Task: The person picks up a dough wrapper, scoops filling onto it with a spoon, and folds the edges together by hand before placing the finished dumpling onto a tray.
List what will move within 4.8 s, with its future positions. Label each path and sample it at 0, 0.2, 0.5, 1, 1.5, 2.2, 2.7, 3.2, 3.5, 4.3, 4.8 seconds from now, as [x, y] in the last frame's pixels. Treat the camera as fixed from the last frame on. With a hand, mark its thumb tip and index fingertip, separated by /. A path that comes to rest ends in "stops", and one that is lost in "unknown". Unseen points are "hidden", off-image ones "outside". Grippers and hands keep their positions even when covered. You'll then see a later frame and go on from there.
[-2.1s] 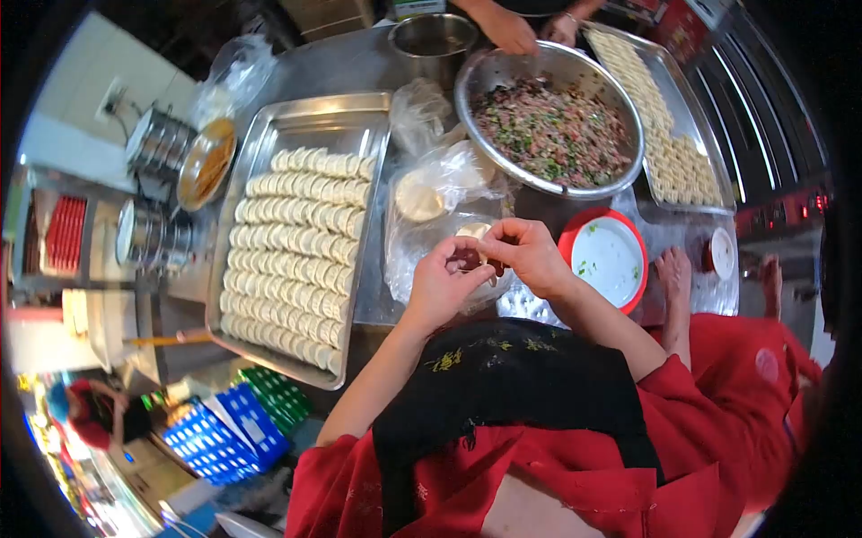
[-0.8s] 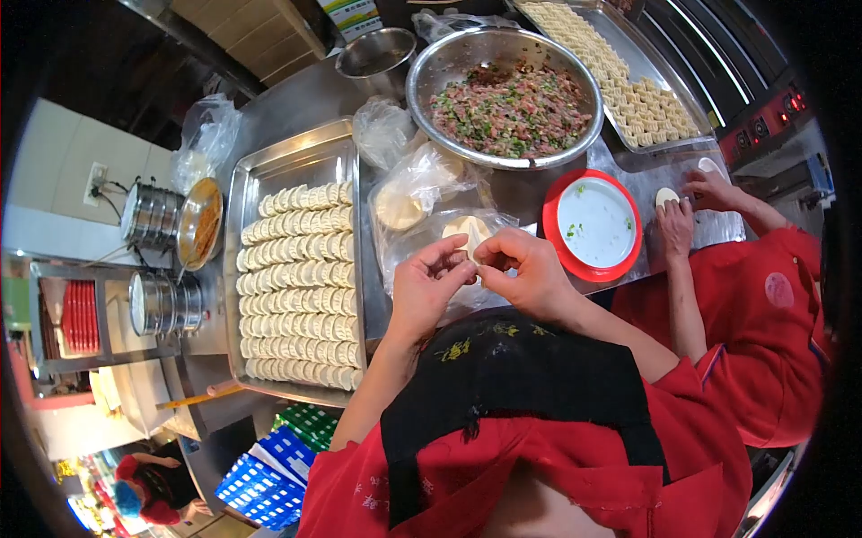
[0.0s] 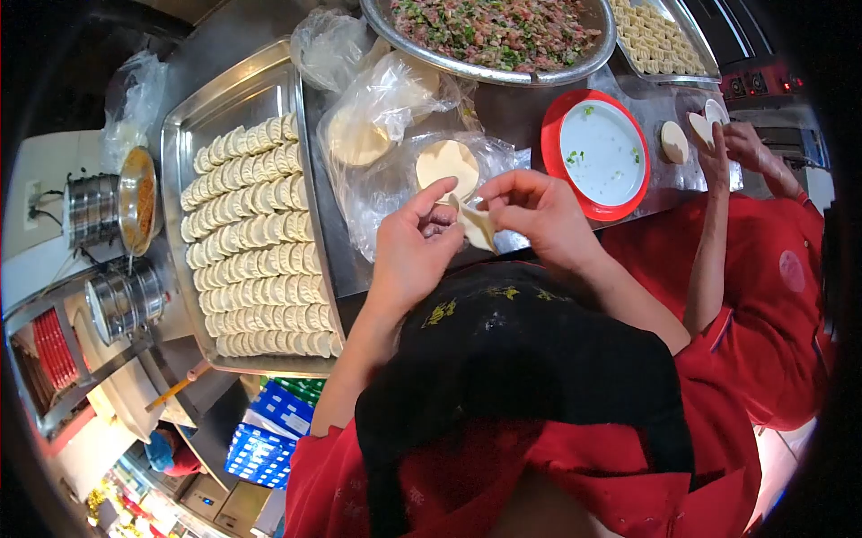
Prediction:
round dough wrapper: [477, 226] [507, 200] [519, 229] [467, 186] [470, 130] [480, 110] [481, 105] [503, 140] [525, 165] [530, 163] [503, 156]
round dough wrapper: [458, 211] [445, 196] [457, 183] [443, 166] stops
metal spoon: [533, 77] [533, 77] [533, 77] [527, 70] [496, 26] [540, 68] [509, 110] [537, 155] [546, 184] [611, 182] [570, 155]
left hand: [462, 227]/[455, 186] [417, 203]/[414, 169] [473, 218]/[458, 136] [431, 149]/[474, 147] [445, 104]/[471, 109] [451, 84]/[478, 88] [420, 84]/[476, 71] [435, 118]/[495, 105] [472, 127]/[527, 128] [486, 133]/[529, 131] [448, 132]/[495, 115]
right hand: [493, 217]/[483, 198] [530, 191]/[517, 164] [532, 192]/[508, 160] [543, 81]/[548, 68] [537, 29]/[540, 28] [556, 63]/[550, 73] [556, 142]/[547, 118] [575, 203]/[575, 181] [586, 226]/[591, 204] [619, 212]/[622, 216] [611, 191]/[606, 178]

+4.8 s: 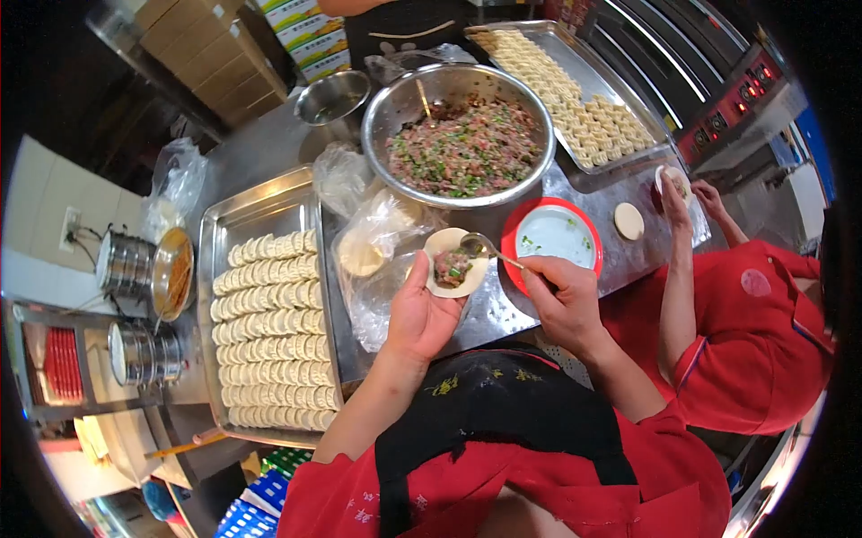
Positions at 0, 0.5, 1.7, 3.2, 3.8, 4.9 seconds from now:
round dough wrapper: [454, 262] [419, 295] [382, 269] [452, 316] [446, 327] [434, 323]
metal spoon: [497, 254] [427, 268] [475, 201] stops
left hand: [415, 249]/[448, 234] [373, 262]/[416, 252] [335, 269]/[375, 242] [432, 334]/[435, 307] [457, 339]/[456, 316] [441, 334]/[437, 314]
right hand: [528, 273]/[524, 265] [466, 264]/[457, 256] [413, 305]/[410, 298] [478, 333]/[466, 309] [467, 321]/[468, 306] [455, 321]/[453, 304]

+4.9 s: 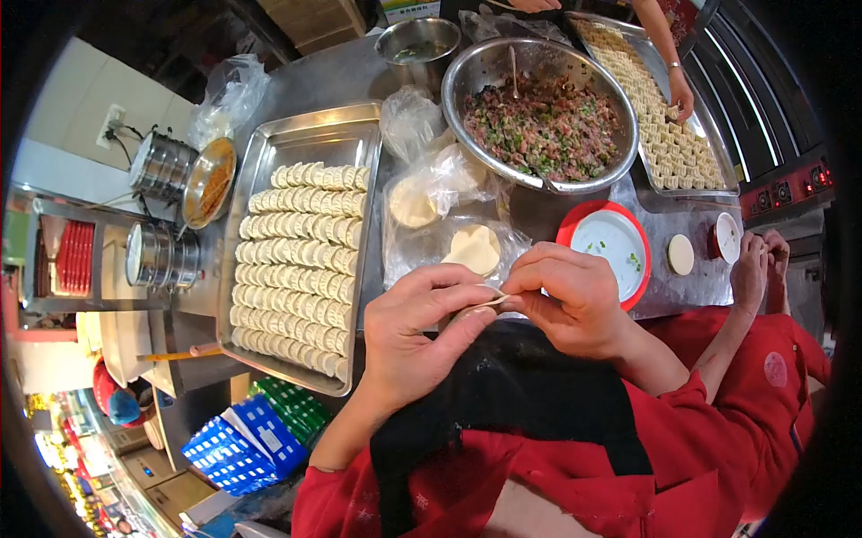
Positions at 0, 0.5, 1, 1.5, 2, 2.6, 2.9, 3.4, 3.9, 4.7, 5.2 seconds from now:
round dough wrapper: [485, 301] [483, 303] [487, 299] [486, 300] [482, 301] [479, 294] [489, 307] [503, 326] [489, 318] [481, 324] [425, 288]
left hand: [488, 314]/[492, 293] [484, 316]/[488, 299] [484, 316]/[490, 297] [479, 311]/[480, 291] [464, 314]/[465, 295] [462, 321]/[462, 298] [472, 327]/[471, 307] [464, 324]/[464, 305] [447, 321]/[457, 296] [436, 319]/[443, 264] [427, 306]/[420, 266]
right hand: [506, 304]/[511, 287] [504, 311]/[505, 294] [503, 310]/[502, 292] [503, 314]/[503, 289] [497, 318]/[496, 295] [489, 318]/[489, 300] [495, 317]/[494, 298] [490, 322]/[493, 303] [486, 320]/[477, 296] [467, 316]/[453, 293] [432, 306]/[427, 281]

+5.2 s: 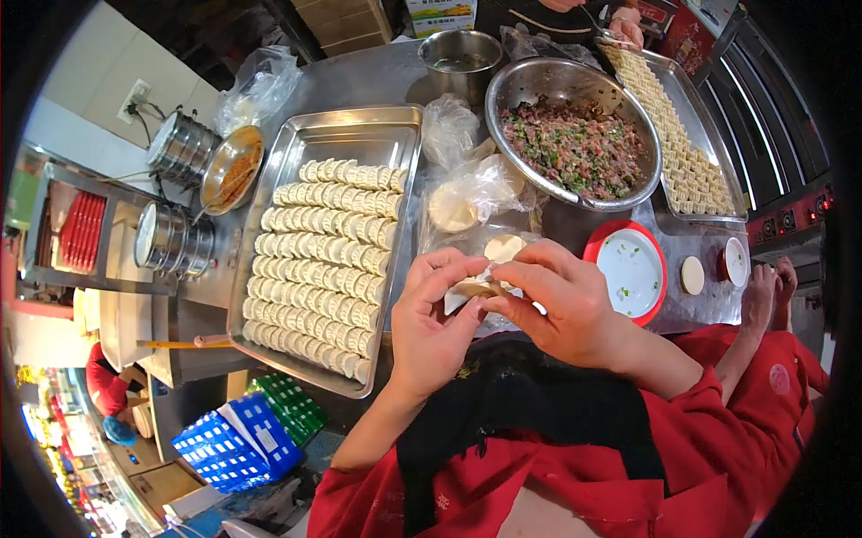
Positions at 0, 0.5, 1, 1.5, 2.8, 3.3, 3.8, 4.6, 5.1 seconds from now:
round dough wrapper: [474, 288] [471, 271] [468, 241] [421, 198] [398, 179] stops
round dough wrapper: [504, 249] [504, 249] [504, 249] [504, 249] [494, 253] [498, 254] [544, 277] [521, 236] [543, 238]
metal spoon: [582, 200] [582, 200] [582, 200] [582, 200] [582, 200] [582, 200] [582, 200] [589, 189] [594, 178]
left hand: [485, 304]/[485, 262] [468, 283]/[472, 227] [464, 237]/[459, 194] [418, 186]/[414, 164] [364, 208]/[364, 195] [461, 272]/[458, 253] [524, 247]/[534, 253] [519, 224]/[525, 222] [543, 242]/[542, 224]
right hand: [499, 300]/[500, 275] [490, 279]/[480, 251] [492, 195]/[493, 166] [450, 190]/[459, 162] [490, 272]/[497, 266] [508, 256]/[510, 262] [563, 253]/[562, 262] [604, 199]/[602, 191] [612, 195]/[617, 196]

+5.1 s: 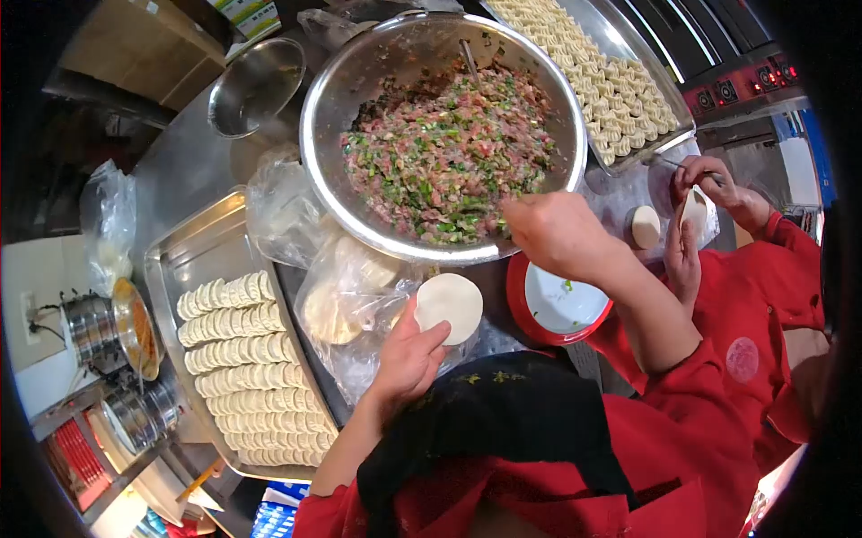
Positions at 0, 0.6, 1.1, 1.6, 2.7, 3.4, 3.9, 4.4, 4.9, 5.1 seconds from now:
round dough wrapper: [447, 308] [460, 286] [438, 338] [447, 380] [479, 362] [450, 393] [425, 439] [417, 412] [380, 394] [384, 416]
metal spoon: [490, 208] [495, 240] [463, 343] [478, 382] [572, 319] [502, 385] [460, 384] [497, 252] [501, 264] [503, 267]
left hand: [447, 323]/[440, 286] [424, 267]/[456, 254] [390, 315]/[447, 297] [399, 358]/[453, 335] [438, 343]/[480, 327] [405, 374]/[447, 346] [352, 407]/[432, 378] [339, 387]/[420, 359] [317, 389]/[364, 343] [322, 400]/[358, 352]
right hand: [522, 227]/[531, 227] [524, 243]/[512, 238] [499, 373]/[482, 367] [509, 407]/[500, 407] [574, 347]/[580, 335] [534, 414]/[528, 399] [496, 402]/[485, 386] [527, 268]/[519, 258] [455, 341]/[456, 329] [440, 433]/[433, 429]

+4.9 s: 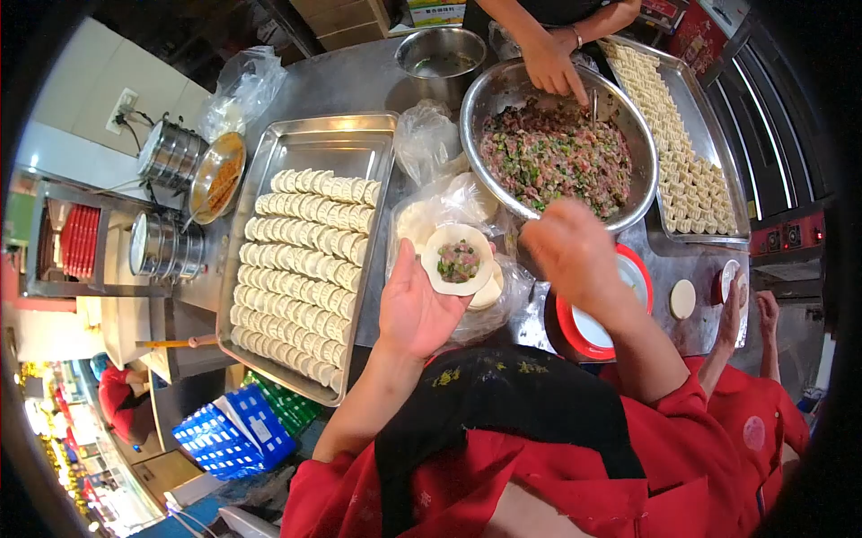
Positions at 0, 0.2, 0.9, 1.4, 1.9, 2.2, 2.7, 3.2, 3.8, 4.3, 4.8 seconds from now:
round dough wrapper: [458, 260] [460, 265] [437, 362] [452, 370] [460, 348] [456, 338] [457, 339] [466, 345] [469, 344] [469, 350] [465, 354]
left hand: [406, 239]/[461, 225] [406, 246]/[457, 224] [465, 376]/[467, 324] [451, 396]/[460, 367] [470, 372]/[476, 348] [459, 349]/[461, 331] [457, 352]/[456, 329] [461, 358]/[463, 339] [460, 356]/[463, 337] [460, 358]/[458, 343] [457, 360]/[456, 346]
right hand: [531, 246]/[535, 237] [488, 316]/[486, 305] [460, 358]/[470, 354] [476, 403]/[491, 370] [482, 354]/[485, 330] [480, 348]/[479, 333] [485, 338]/[489, 323] [488, 350]/[488, 335] [486, 350]/[490, 332] [487, 354]/[488, 338] [482, 357]/[486, 343]

